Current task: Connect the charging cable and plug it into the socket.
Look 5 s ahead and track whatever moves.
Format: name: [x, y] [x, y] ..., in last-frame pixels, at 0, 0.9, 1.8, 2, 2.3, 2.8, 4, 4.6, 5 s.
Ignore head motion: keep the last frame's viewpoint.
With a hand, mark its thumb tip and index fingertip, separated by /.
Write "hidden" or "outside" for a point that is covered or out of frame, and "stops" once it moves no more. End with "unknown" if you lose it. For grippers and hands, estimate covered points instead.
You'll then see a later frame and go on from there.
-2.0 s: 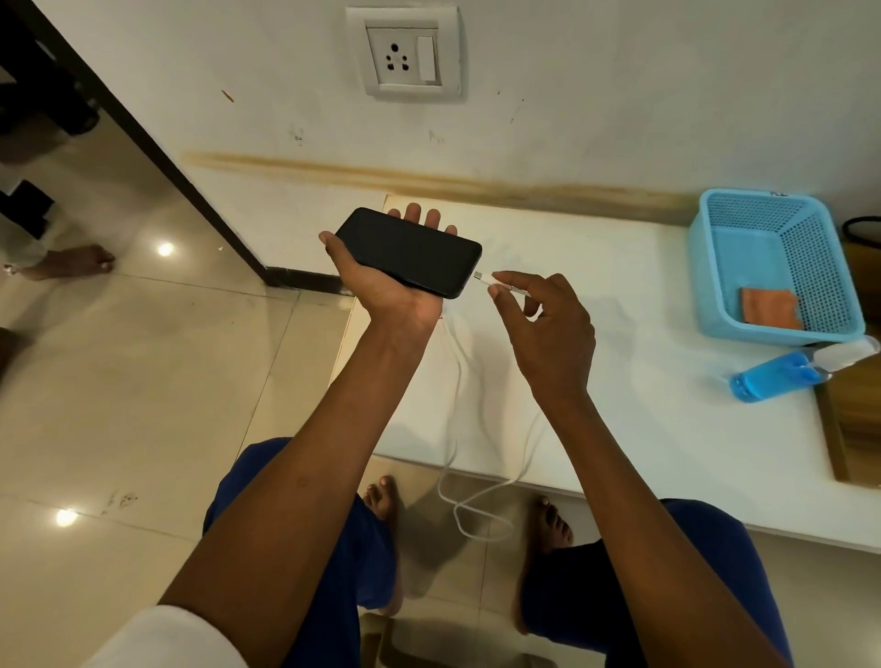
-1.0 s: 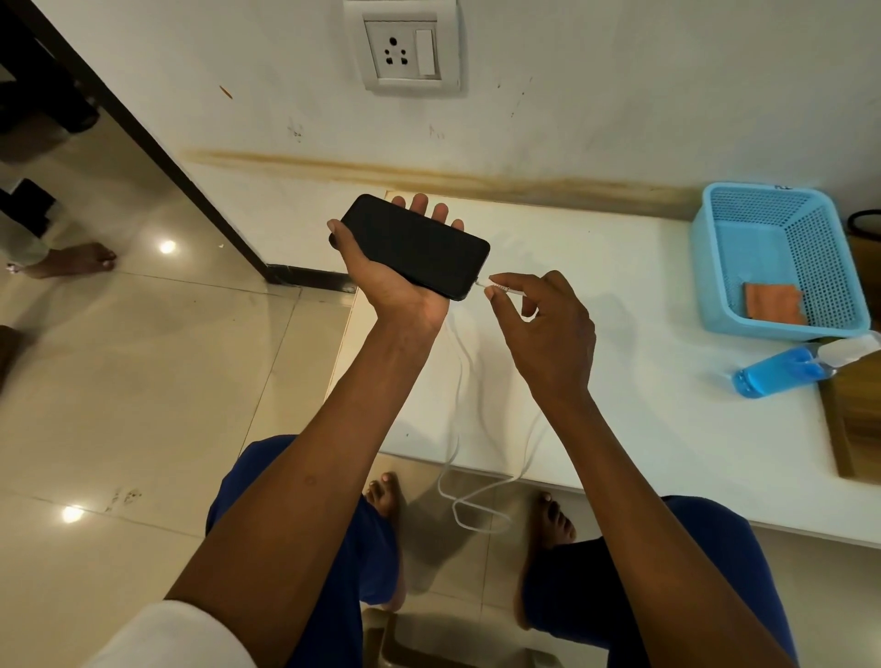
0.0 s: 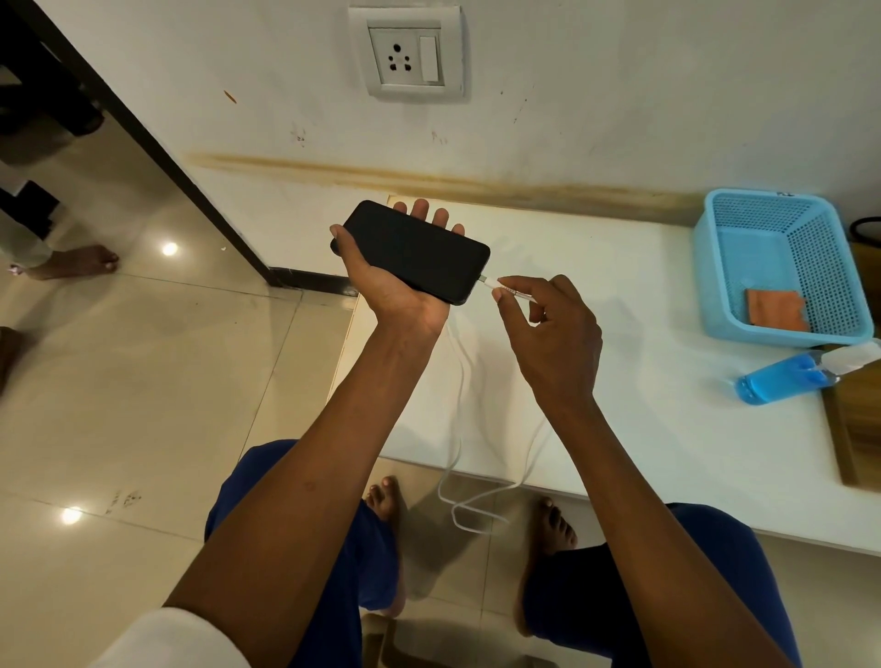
white charging cable: [475, 500] [475, 500] [472, 499] [471, 500] [464, 502] [461, 501] stops
left hand: [353, 220]/[416, 205] [350, 236]/[429, 223] [353, 216]/[417, 209] [360, 212]/[419, 207] [368, 209]/[423, 207] [357, 212]/[418, 203] [366, 216]/[424, 209] [367, 219]/[427, 211] [362, 216]/[437, 205]
right hand: [503, 289]/[505, 281] [503, 286]/[506, 277] [494, 291]/[498, 282] [493, 294]/[495, 285] [494, 298]/[497, 291] [483, 302]/[494, 288] [487, 306]/[498, 294] [489, 305]/[499, 294] [521, 274]/[514, 280]

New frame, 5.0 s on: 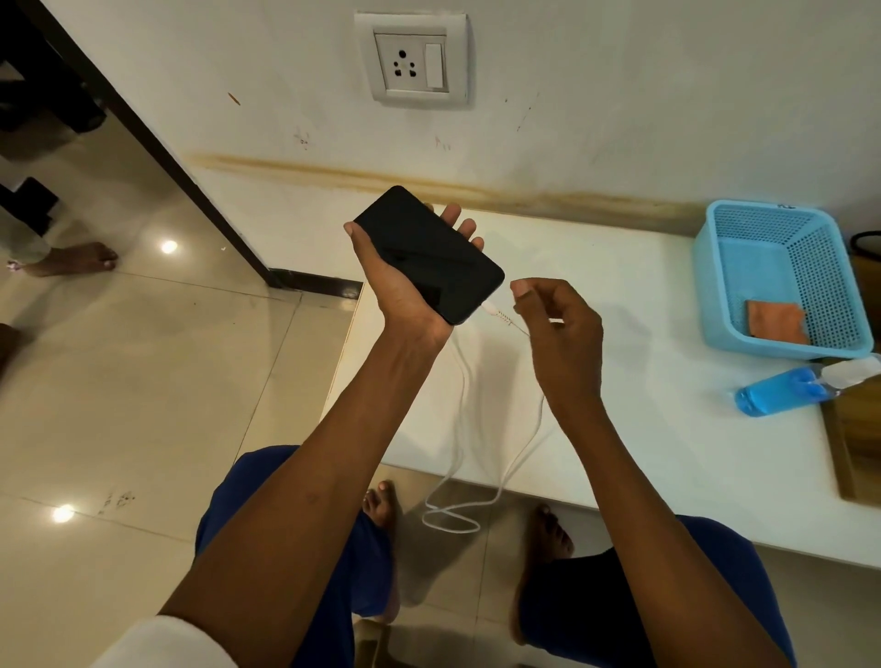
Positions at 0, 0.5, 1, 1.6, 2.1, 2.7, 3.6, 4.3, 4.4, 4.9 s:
black smartphone: [428, 255] [473, 273] [521, 288] [521, 301] stops
white charging cable: [453, 510] [460, 510] [484, 494] [498, 495] [500, 495] [500, 492] [497, 528] [470, 534] [445, 537] [384, 501]
left hand: [364, 222]/[439, 212] [420, 225]/[472, 245] [430, 268]/[428, 269] [437, 297]/[432, 298] [472, 331]/[476, 336] [480, 338]/[493, 338] [471, 492]/[458, 506] [467, 503]/[452, 514] [456, 498]/[445, 511] [397, 378]/[403, 381]
right hand: [522, 283]/[515, 289] [523, 287]/[504, 298] [557, 308]/[538, 315] [553, 312]/[542, 323] [539, 317]/[539, 322] [550, 327]/[539, 345] [526, 464]/[530, 466] [570, 442]/[550, 437] [566, 440]/[545, 435] [493, 406]/[476, 404]

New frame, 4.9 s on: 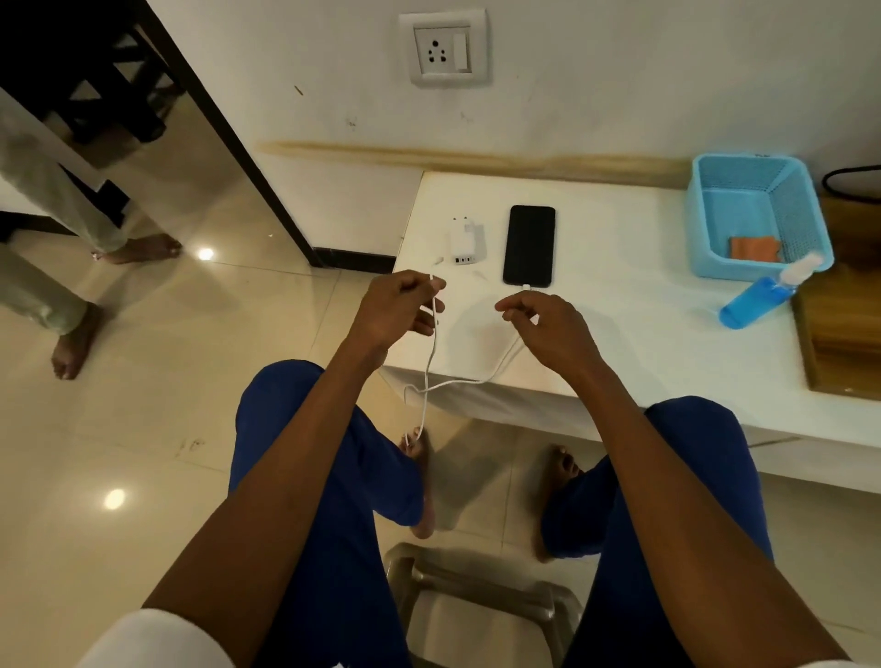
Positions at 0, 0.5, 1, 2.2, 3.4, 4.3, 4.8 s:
white charging cable: [427, 387] [422, 391] [435, 416] [443, 474] [453, 443] [456, 422] [447, 417]
white charger adapter: [463, 241] [463, 241] [463, 241] [463, 241] [463, 241] [463, 218] [456, 199]
left hand: [437, 283]/[441, 288] [411, 280]/[422, 285] [382, 285]/[388, 296] [430, 296]/[417, 305] [447, 246]/[438, 259] [476, 207]/[468, 219] [455, 179]/[459, 186]
right hand: [511, 312]/[498, 312] [473, 388]/[477, 366] [512, 391]/[494, 396] [586, 393]/[568, 378] [500, 253]/[496, 256] [502, 232]/[502, 235] [494, 212]/[491, 205]

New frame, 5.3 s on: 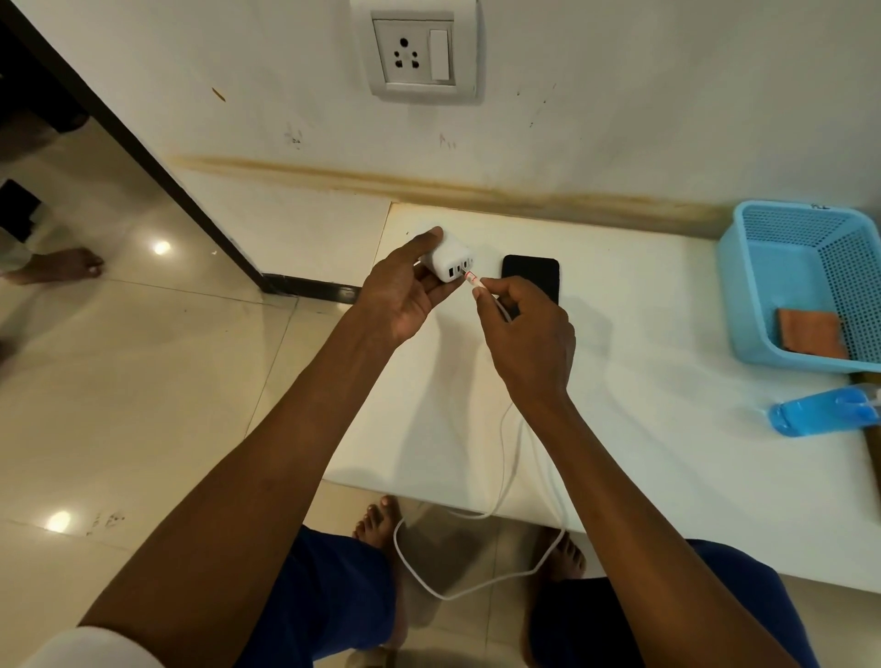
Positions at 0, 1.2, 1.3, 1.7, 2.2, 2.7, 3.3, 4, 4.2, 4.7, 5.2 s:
white charging cable: [424, 587] [444, 575] [444, 574] [445, 573] [446, 572] [445, 566] [409, 523] [364, 479] [361, 474] [347, 471] [330, 479]
white charger adapter: [446, 256] [455, 255] [456, 256] [455, 253] [451, 253] [428, 253] [397, 219] [396, 120] [397, 116] [395, 95] [396, 86]
left hand: [443, 238]/[443, 243] [465, 245]/[439, 244] [467, 247]/[442, 247] [464, 245]/[452, 247] [461, 247]/[450, 252] [432, 240]/[425, 250] [385, 206]/[385, 223] [329, 171]/[340, 163] [321, 170]/[335, 165] stops
right hand: [485, 289]/[486, 286] [482, 296]/[486, 310] [484, 295]/[488, 309] [471, 293]/[482, 306] [472, 301]/[479, 330] [494, 287]/[483, 293] [402, 222]/[407, 229] [399, 128]/[408, 135] [399, 124]/[409, 128] [399, 95]/[407, 106] [399, 83]/[409, 94]

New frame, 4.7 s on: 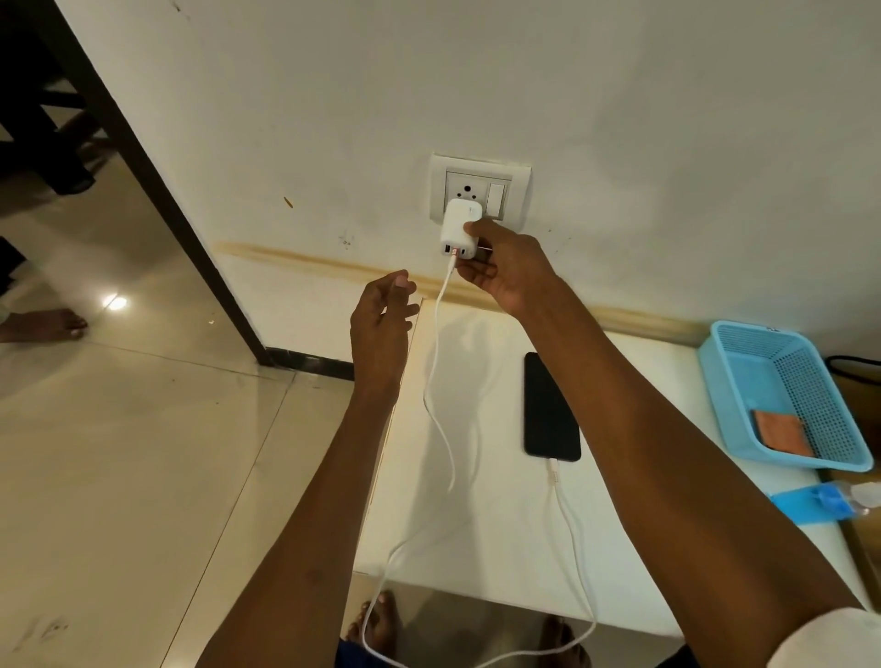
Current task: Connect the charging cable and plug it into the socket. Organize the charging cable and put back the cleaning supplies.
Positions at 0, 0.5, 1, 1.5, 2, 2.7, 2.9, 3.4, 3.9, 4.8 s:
black smartphone: [549, 406] [549, 406] [549, 406] [549, 406] [549, 406] [549, 406] [549, 406] [549, 406] [562, 409] [567, 373]
white charging cable: [388, 565] [373, 573] outside stops
left hand: [400, 279]/[407, 276] [402, 280]/[411, 279] [405, 283]/[413, 281] [410, 288]/[418, 287] [414, 292]/[421, 294] [483, 399]/[485, 410] [535, 458]/[533, 453] [536, 421]/[522, 418] [532, 401]/[520, 407] [547, 399]/[513, 359]
right hand: [467, 229]/[470, 236] [467, 220]/[472, 227] [479, 212]/[471, 228] [495, 216]/[488, 241] [497, 221]/[491, 251] [606, 416]/[588, 425] [626, 462]/[615, 454] [619, 425]/[607, 426] [610, 422]/[590, 424] [602, 406]/[604, 382]

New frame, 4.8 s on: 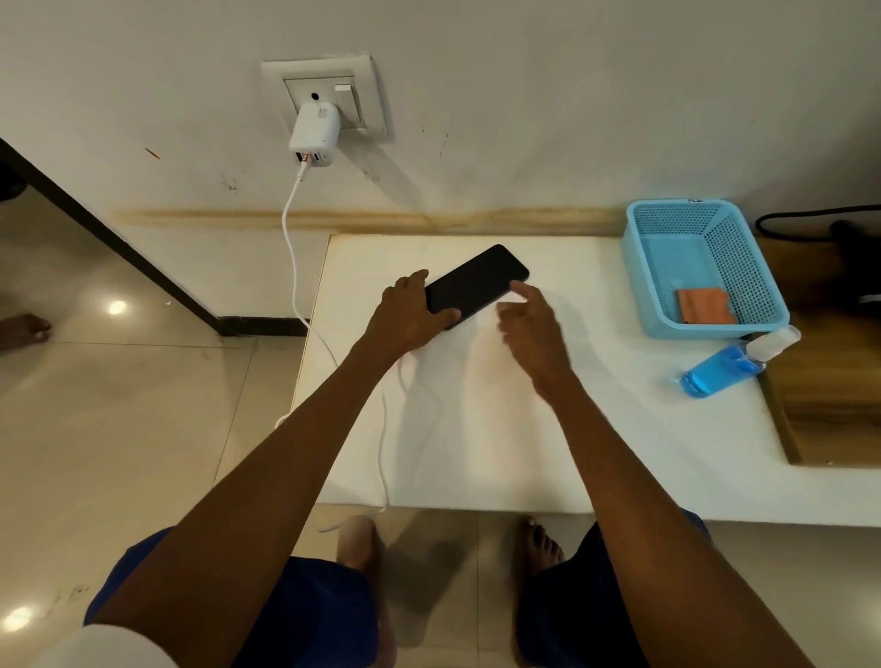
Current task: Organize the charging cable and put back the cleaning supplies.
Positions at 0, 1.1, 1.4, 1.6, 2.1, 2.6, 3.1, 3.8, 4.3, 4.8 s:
black smartphone: [475, 284] [457, 323] [454, 327] [453, 328] [451, 324] [460, 312] stops
white charging cable: [381, 455] [381, 455] [302, 355] [295, 339] [282, 308] [295, 302] [292, 371] [292, 375] [271, 367] [220, 378]
left hand: [454, 312]/[423, 280] [403, 361]/[373, 296] [357, 359]/[350, 329] [314, 361]/[315, 361] [315, 316]/[317, 310] [338, 311]/[344, 302] [272, 330]/[280, 333] [221, 361]/[233, 359] [242, 399]/[246, 414] [190, 331]/[206, 327]
right hand: [505, 310]/[510, 286] [484, 348]/[514, 286] [475, 347]/[504, 287] [474, 349]/[507, 288] [465, 349]/[500, 297] [476, 333]/[514, 282] [412, 366]/[412, 336] [303, 358]/[290, 348] [289, 344]/[287, 343] [312, 374]/[298, 373]

